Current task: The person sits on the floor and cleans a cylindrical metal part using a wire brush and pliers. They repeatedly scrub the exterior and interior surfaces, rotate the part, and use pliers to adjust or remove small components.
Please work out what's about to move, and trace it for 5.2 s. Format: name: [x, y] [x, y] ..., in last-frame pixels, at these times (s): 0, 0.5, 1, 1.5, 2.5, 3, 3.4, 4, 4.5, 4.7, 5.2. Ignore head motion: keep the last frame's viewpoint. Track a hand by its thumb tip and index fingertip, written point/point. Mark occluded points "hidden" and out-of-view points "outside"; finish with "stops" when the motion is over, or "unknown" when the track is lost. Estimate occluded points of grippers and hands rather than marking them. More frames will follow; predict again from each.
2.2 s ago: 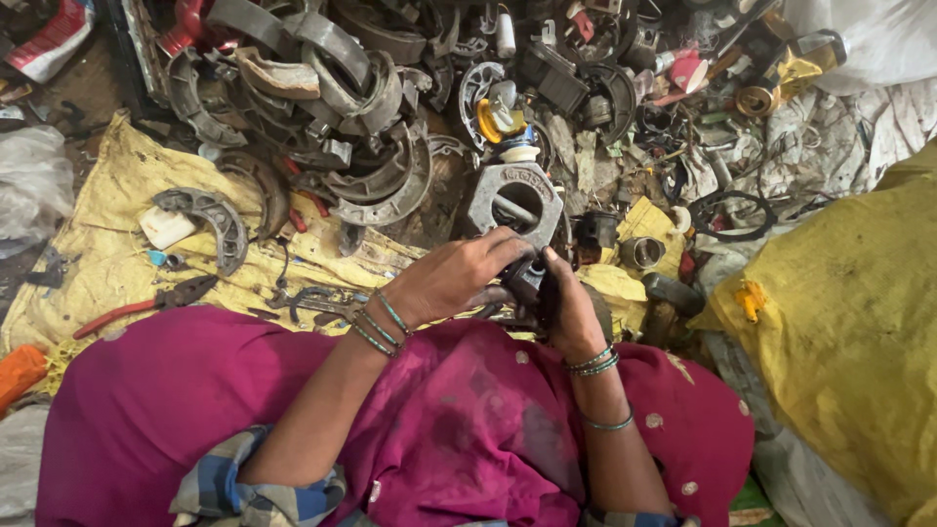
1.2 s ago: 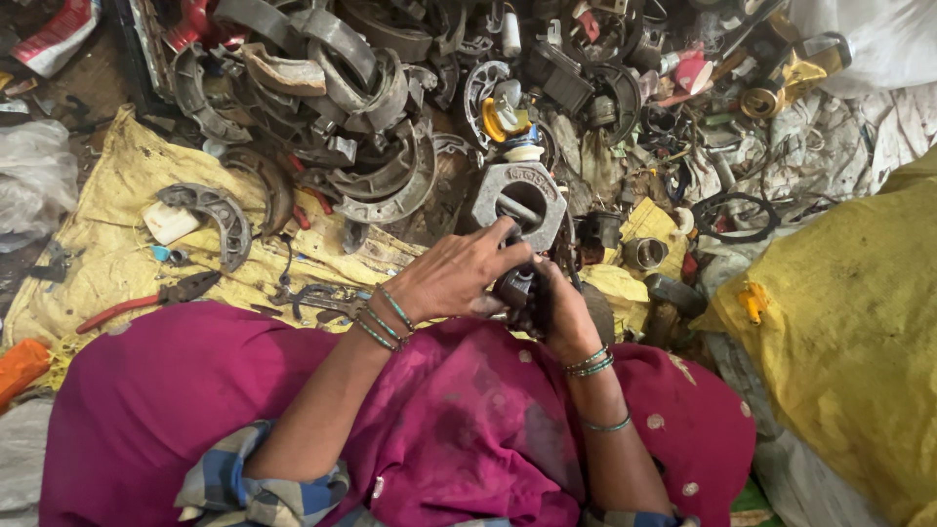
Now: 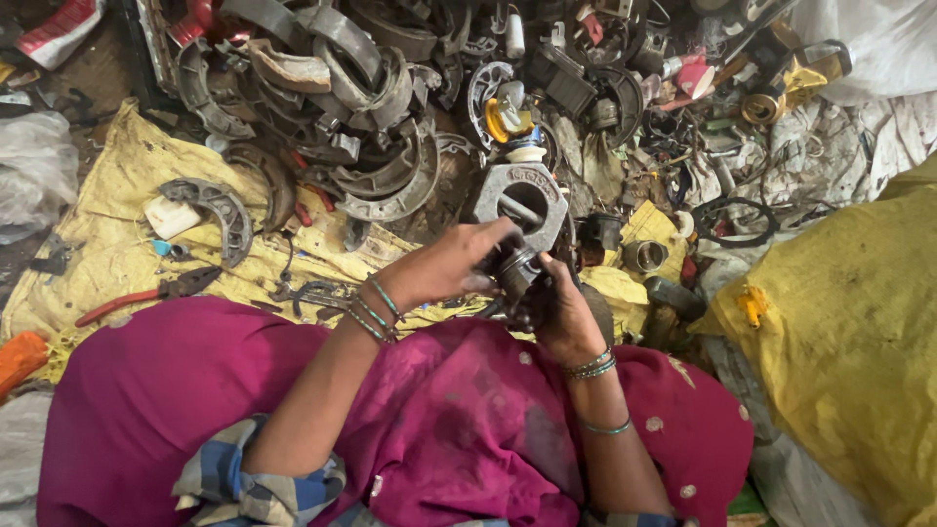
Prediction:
dark grooved metal piston: [520, 274] [546, 263] [545, 260] [541, 262] [554, 263] [551, 264] [554, 266] [537, 279] [527, 280] [525, 282] [520, 281]
left hand: [497, 287]/[518, 234] [517, 258]/[527, 236] [520, 245]/[515, 232] [507, 252]/[508, 241] [516, 251]/[520, 220] [540, 257]/[538, 233] [532, 288]/[557, 233] [510, 271]/[539, 253] [504, 273]/[535, 252] [498, 292]/[538, 257] [494, 292]/[532, 253]
right hand: [549, 258]/[522, 262] [579, 252]/[532, 249] [578, 254]/[541, 250] [567, 253]/[537, 256] [586, 259]/[554, 252] [576, 267]/[542, 258] [588, 264]/[553, 251] [566, 263]/[539, 261] [556, 258]/[529, 262] [553, 258]/[531, 261] [547, 261]/[523, 264]

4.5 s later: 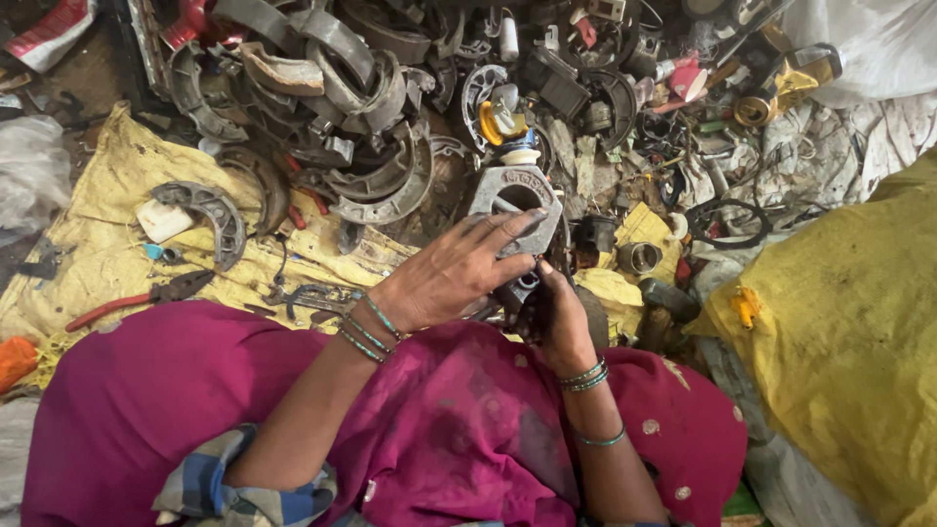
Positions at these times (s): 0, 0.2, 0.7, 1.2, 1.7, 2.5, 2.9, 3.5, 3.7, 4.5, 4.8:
dark grooved metal piston: [520, 287] [517, 289] [512, 287] [530, 276] [524, 274] [556, 268] [552, 265] [530, 252] [558, 267] [514, 269] [511, 263]
left hand: [496, 279]/[527, 259] [490, 298]/[531, 263] [486, 299]/[524, 260] [508, 285]/[519, 249] [497, 277]/[501, 259] [488, 270]/[484, 244] [485, 273]/[482, 247] [481, 274]/[477, 246] [478, 275]/[477, 251] [496, 258]/[483, 246] [501, 264]/[501, 252]
right hand: [548, 265]/[522, 269] [546, 264]/[523, 268] [539, 267]/[516, 270] [563, 263]/[532, 254] [508, 288]/[520, 252] [536, 268]/[580, 243] [532, 269]/[566, 241] [517, 260]/[547, 232] [543, 280]/[588, 254] [491, 285]/[542, 246] [488, 285]/[533, 249]

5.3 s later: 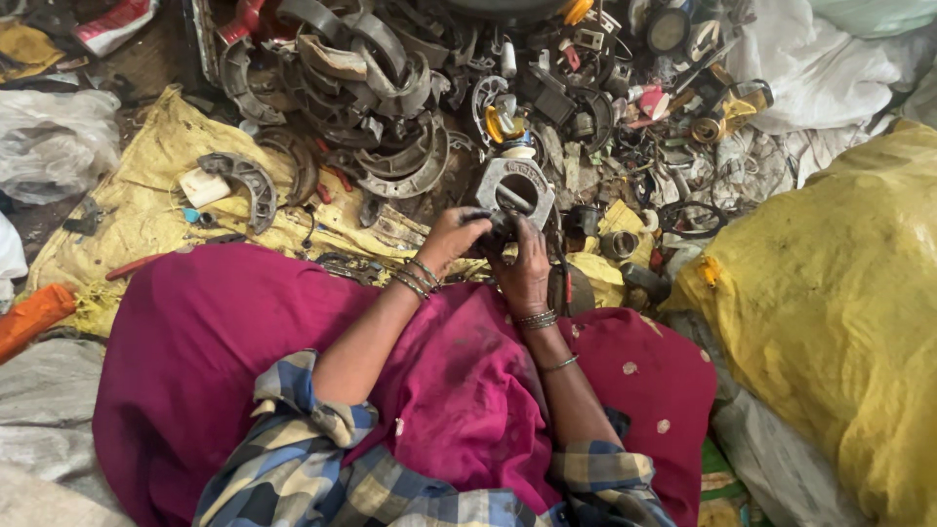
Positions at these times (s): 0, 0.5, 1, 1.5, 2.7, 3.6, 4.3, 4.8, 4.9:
dark grooved metal piston: [499, 228] [501, 224] [518, 226] [497, 196] [474, 187] [474, 192] [474, 183] stops
dark-handled screwdriver: hidden hidden hidden hidden hidden [495, 283] [519, 217] stops
left hand: [489, 224]/[493, 221] [475, 229]/[482, 219] [498, 217]/[507, 208] [495, 200]/[502, 190] [454, 170]/[468, 167] [476, 186]/[465, 167] [482, 194]/[473, 169] [489, 200]/[478, 173] [490, 201]/[478, 172]
right hand: [490, 245]/[521, 215] [495, 247]/[528, 214] [497, 238]/[528, 206] [589, 190]/[601, 159] [493, 278]/[513, 288] [520, 263]/[503, 273] [522, 229]/[522, 208] stops

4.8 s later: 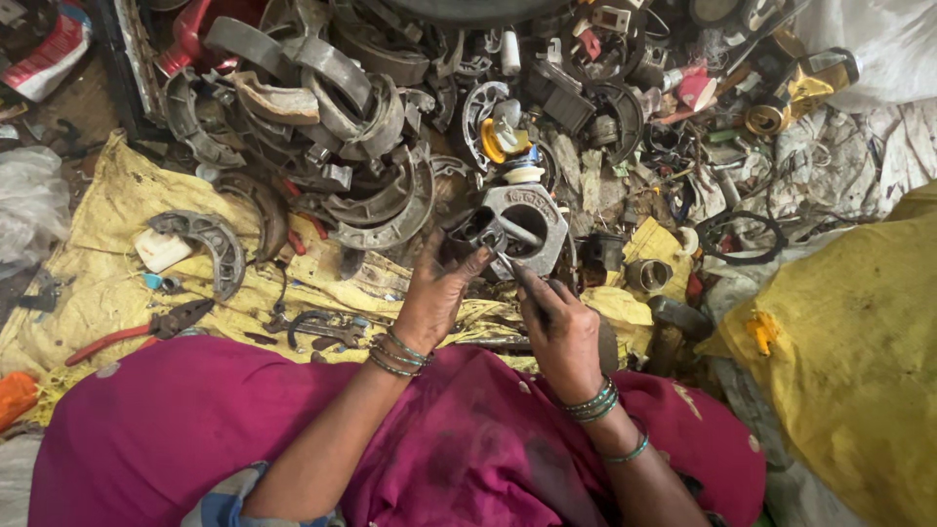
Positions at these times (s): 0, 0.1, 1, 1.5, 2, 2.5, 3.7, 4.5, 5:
dark grooved metal piston: [473, 237] [474, 237] [472, 237] [504, 259] [508, 269] [501, 255] [498, 242] [520, 256] [533, 273]
dark-handled screwdriver: [521, 280] [522, 279] [529, 267] [585, 256] [580, 268] [580, 267] [538, 281] [573, 270] [581, 274]
left hand: [485, 256]/[473, 218] [486, 257]/[472, 218] [488, 249]/[478, 219] [518, 282]/[514, 248] [509, 270]/[518, 260] [514, 270]/[507, 248] [518, 268]/[485, 222] [536, 285]/[511, 233] [538, 302]/[535, 245]
right hand: [525, 295]/[524, 269] [525, 295]/[524, 269] [525, 292]/[524, 249] [593, 245]/[587, 235] [547, 276]/[551, 264] [557, 270]/[560, 265] [540, 283]/[540, 296] [549, 274]/[547, 267] [554, 286]/[550, 276]

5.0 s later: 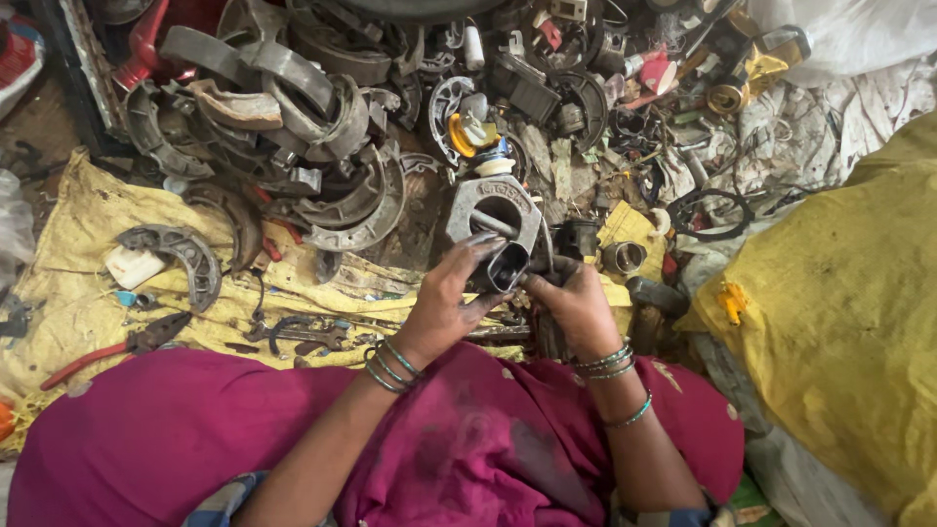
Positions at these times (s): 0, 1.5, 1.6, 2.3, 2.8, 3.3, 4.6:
dark grooved metal piston: [501, 266] [496, 257] [493, 263] [486, 278] [476, 284] [479, 284] [469, 269]
dark-handled screwdriver: [550, 263] [545, 262] [541, 268] [527, 277] [532, 278] [537, 264] [528, 265]
left hand: [507, 296]/[498, 238] [508, 307]/[494, 225] [509, 311]/[495, 225] [503, 307]/[486, 242] [492, 312]/[500, 270] [464, 254]/[487, 260] [444, 244]/[467, 244]
right hand: [524, 278]/[520, 268] [525, 275]/[518, 269] [518, 285]/[517, 273] [513, 294]/[521, 272] [509, 293]/[509, 274] [509, 278]/[506, 269] [492, 277]/[496, 274]

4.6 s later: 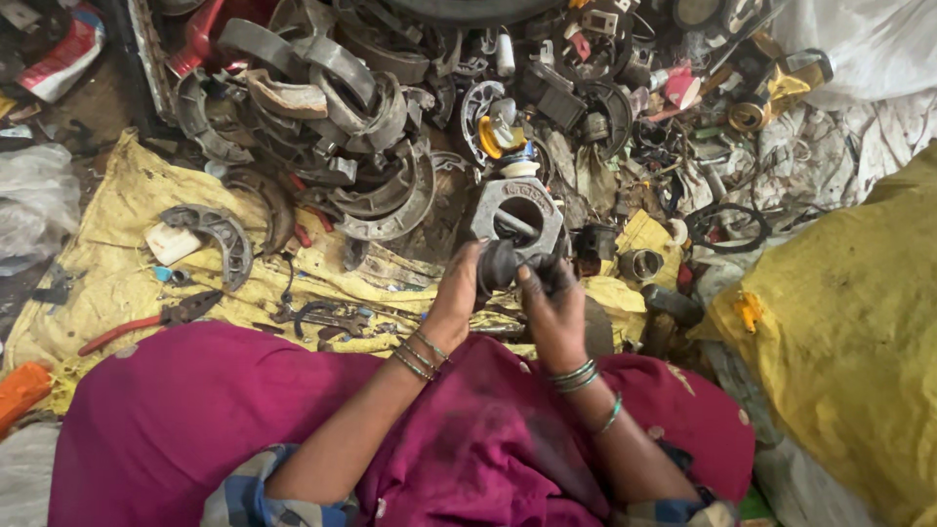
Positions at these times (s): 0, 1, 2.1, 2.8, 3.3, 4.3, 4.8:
dark grooved metal piston: [498, 265] [458, 230] [489, 229] [507, 236] [505, 229] [510, 242] [526, 250]
dark-handled screwdriver: [556, 263] [731, 34] [542, 266] [568, 259] [558, 266] [561, 265] [593, 255]
left hand: [474, 240]/[495, 242] [484, 234]/[461, 211] [510, 242]/[491, 210] [502, 267]/[517, 225] [506, 257]/[501, 209] [483, 261]/[525, 238] [506, 266]/[537, 239]
right hand: [521, 273]/[525, 271] [685, 39]/[695, 10] [544, 277]/[542, 252] [567, 268]/[568, 244] [561, 276]/[553, 250] [564, 280]/[561, 252] [589, 254]/[591, 237]

